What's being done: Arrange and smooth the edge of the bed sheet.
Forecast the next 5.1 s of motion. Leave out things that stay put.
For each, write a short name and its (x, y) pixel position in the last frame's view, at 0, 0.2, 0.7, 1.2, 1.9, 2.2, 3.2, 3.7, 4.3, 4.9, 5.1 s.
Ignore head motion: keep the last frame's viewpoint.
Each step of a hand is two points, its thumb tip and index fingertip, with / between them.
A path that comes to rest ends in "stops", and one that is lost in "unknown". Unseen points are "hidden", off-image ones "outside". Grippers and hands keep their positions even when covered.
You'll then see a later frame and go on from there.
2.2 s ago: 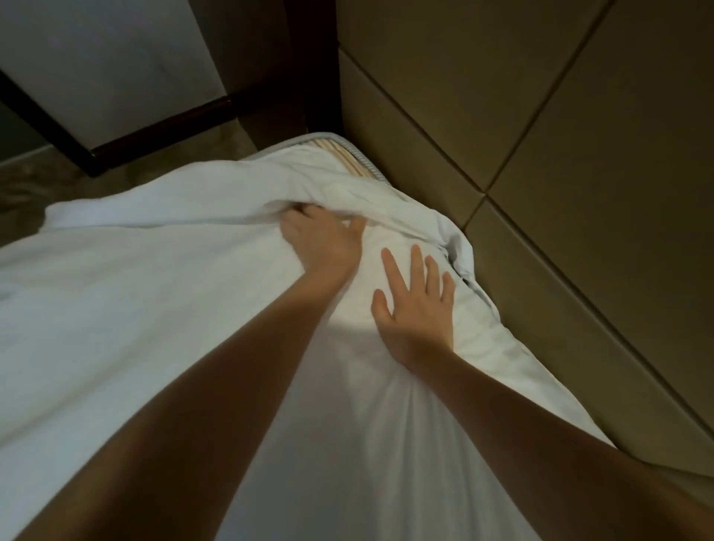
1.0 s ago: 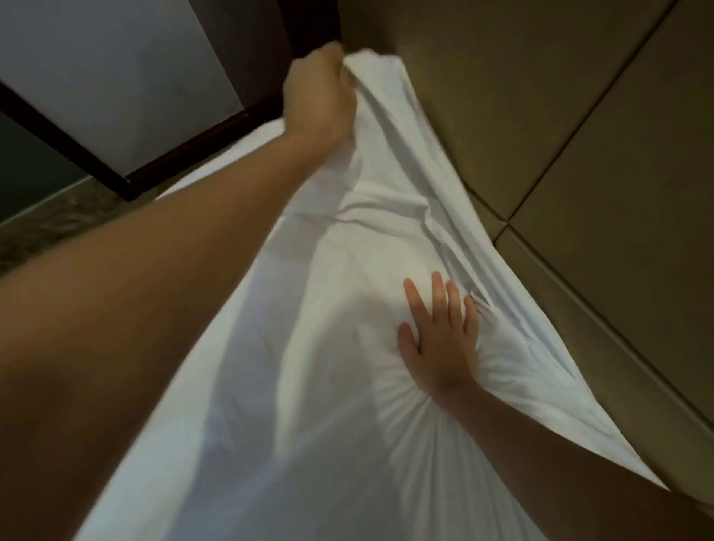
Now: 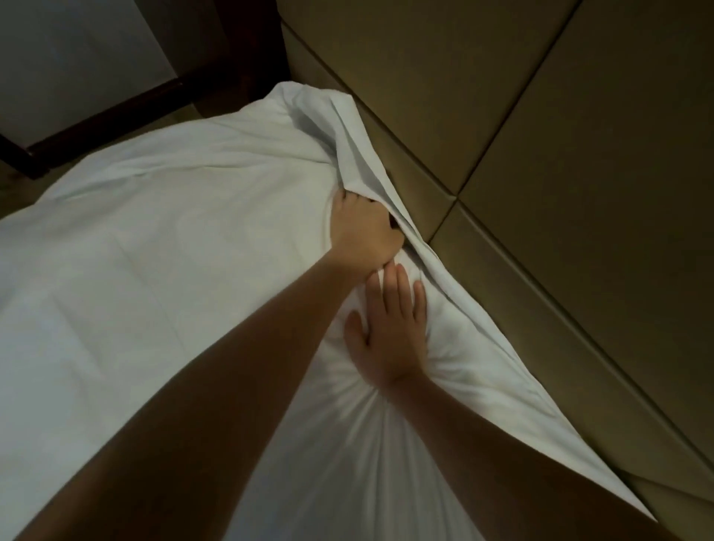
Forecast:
white bed sheet: (212, 279) (218, 291) (209, 284) (166, 273) (262, 304) (282, 311) (207, 261) (186, 276) (302, 338) (311, 356) (297, 365)
left hand: (395, 213)/(384, 211) (415, 231)/(380, 194) (404, 226)/(387, 239) (327, 210)/(321, 176) (284, 89)/(285, 76) (309, 140)/(297, 109) (345, 157)/(333, 159) (316, 215)/(321, 194) (314, 208)/(327, 181) stops
right hand: (355, 307)/(375, 265) (347, 308)/(373, 264) (358, 307)/(385, 268) (334, 219)/(335, 209) (321, 230)/(330, 195) (323, 228)/(332, 192) (327, 225)/(338, 212) (330, 224)/(346, 193) (348, 208)/(366, 212) (378, 257)/(400, 247) (405, 306)/(422, 270)

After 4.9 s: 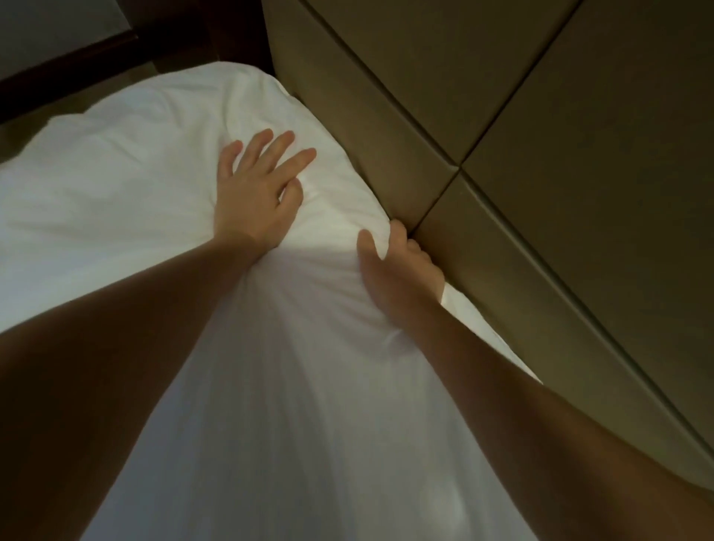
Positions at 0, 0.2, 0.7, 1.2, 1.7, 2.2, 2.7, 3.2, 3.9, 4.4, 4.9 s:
white bed sheet: (290, 346) (274, 356) (309, 361) (306, 388) (363, 466) outside outside outside outside outside outside
left hand: (293, 175)/(308, 148) (291, 177)/(305, 150) (291, 187)/(299, 156) (503, 363)/(485, 316) (577, 453)/(536, 421) outside/(640, 525) outside outside outside outside outside
right hand: (365, 237)/(388, 226) (395, 291)/(413, 251) (405, 278)/(424, 247) (500, 395)/(515, 365) outside/(597, 495) outside outside outside outside outside outside

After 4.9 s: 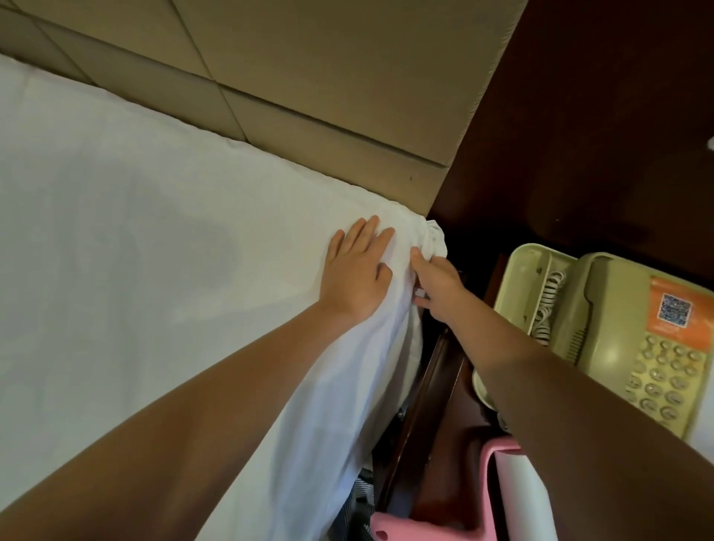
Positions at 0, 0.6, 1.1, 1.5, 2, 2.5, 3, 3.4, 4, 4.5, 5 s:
white bed sheet: (195, 284) (208, 290) (198, 317) (185, 311) (149, 351) (98, 385) (81, 446) (72, 496) (87, 529) (87, 540) outside
left hand: (380, 254)/(389, 218) (402, 269)/(404, 233) (359, 312)/(354, 282) (352, 354)/(356, 321) (277, 474)/(271, 418) outside outside outside outside outside outside
right hand: (411, 249)/(414, 255) (434, 250)/(439, 257) (408, 282)/(406, 309) (387, 324)/(377, 335) (346, 429)/(351, 429) outside/(306, 539) outside outside outside outside outside

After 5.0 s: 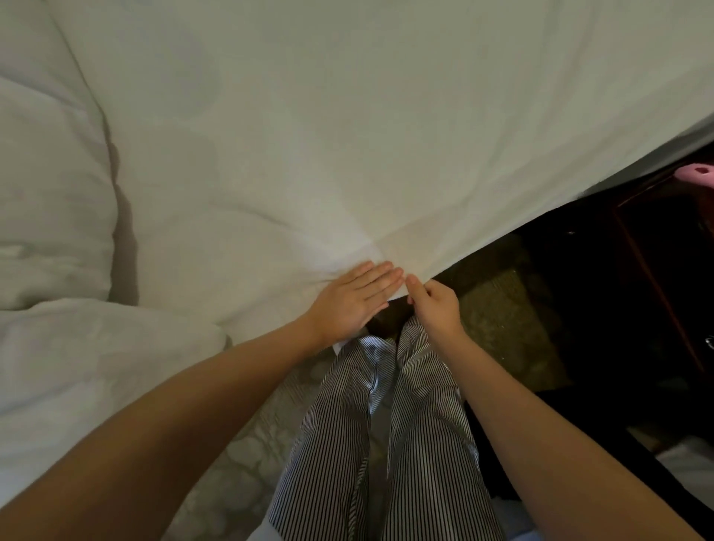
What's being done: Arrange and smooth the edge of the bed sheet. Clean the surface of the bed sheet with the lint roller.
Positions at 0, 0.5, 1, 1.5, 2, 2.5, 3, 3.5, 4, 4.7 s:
white bed sheet: (346, 145) (345, 146) (345, 152) outside stops
wide pink T-shaped lint roller: (698, 175) (698, 175) (698, 175) (698, 175) (698, 175) (698, 175) outside outside outside outside
left hand: (385, 291)/(394, 268) (314, 328)/(322, 295) (314, 372)/(324, 357) (243, 286)/(237, 249) (343, 190)/(343, 176) (639, 92)/(628, 80) outside outside outside outside
right hand: (408, 274)/(409, 299) (334, 304)/(334, 315) (341, 311)/(341, 337) (282, 230)/(281, 201) (413, 162)/(421, 136) outside outside outside outside outside

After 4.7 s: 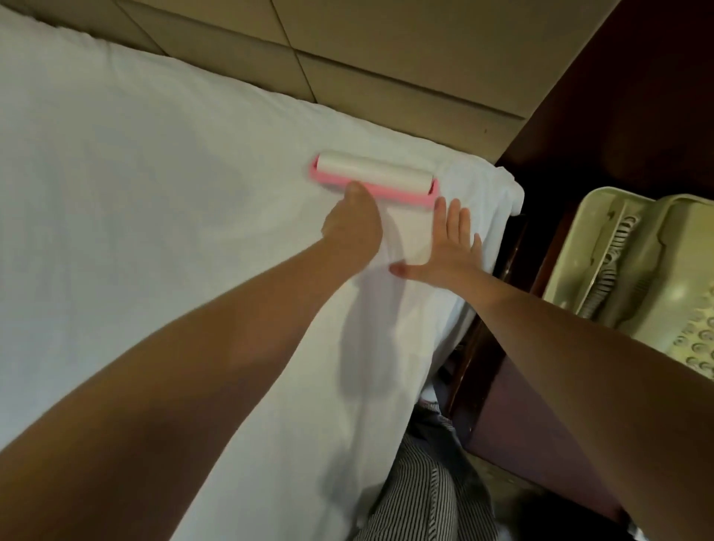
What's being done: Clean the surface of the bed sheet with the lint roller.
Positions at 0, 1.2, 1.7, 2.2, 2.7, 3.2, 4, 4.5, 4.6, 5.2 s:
wide pink T-shaped lint roller: (371, 185) (343, 232) (331, 241) (365, 206) (380, 197) (356, 230) (302, 308) (319, 284) (302, 304) (296, 312)
left hand: (354, 209)/(331, 188) (316, 261)/(317, 244) (314, 282)/(312, 257) (340, 249)/(349, 204) (347, 238)/(366, 195) (324, 276)/(339, 230) (271, 360)/(285, 320) (277, 336)/(295, 293) (263, 351)/(272, 314) (258, 368)/(286, 326)
right hand: (388, 268)/(443, 196) (406, 278)/(426, 246) (419, 272)/(439, 252) (458, 269)/(458, 274) (471, 271)/(466, 279) (398, 318)/(424, 296) (384, 358)/(405, 332) (381, 357)/(401, 331) (380, 359)/(401, 331) (399, 342)/(410, 322)

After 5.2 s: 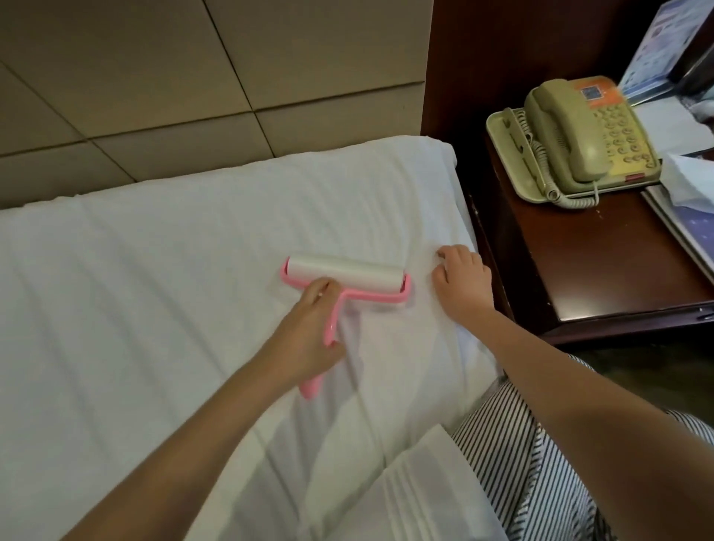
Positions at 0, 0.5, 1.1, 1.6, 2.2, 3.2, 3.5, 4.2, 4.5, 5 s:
white bed sheet: (212, 323) (240, 313) (247, 302) (248, 302) (240, 321) (237, 338) (243, 335) (191, 351) stops
wide pink T-shaped lint roller: (343, 287) (363, 225) (388, 173) (390, 169) (389, 189) (381, 325) (397, 250) (301, 320) (321, 215) (319, 227)
left hand: (337, 337)/(345, 279) (350, 253)/(355, 213) (383, 203)/(379, 164) (382, 193)/(380, 166) (384, 222)/(379, 183) (362, 414)/(362, 360) (393, 290)/(387, 243) (290, 362)/(286, 310) (315, 255)/(314, 214) (314, 263)/(310, 223)
right hand: (442, 264)/(439, 250) (454, 216)/(461, 211) (459, 204)/(460, 212) (457, 202)/(455, 212) (467, 267)/(468, 285) (487, 292)/(495, 310) (494, 306)/(496, 310) (422, 291)/(413, 270) (416, 325)/(406, 311) (416, 322)/(405, 309)

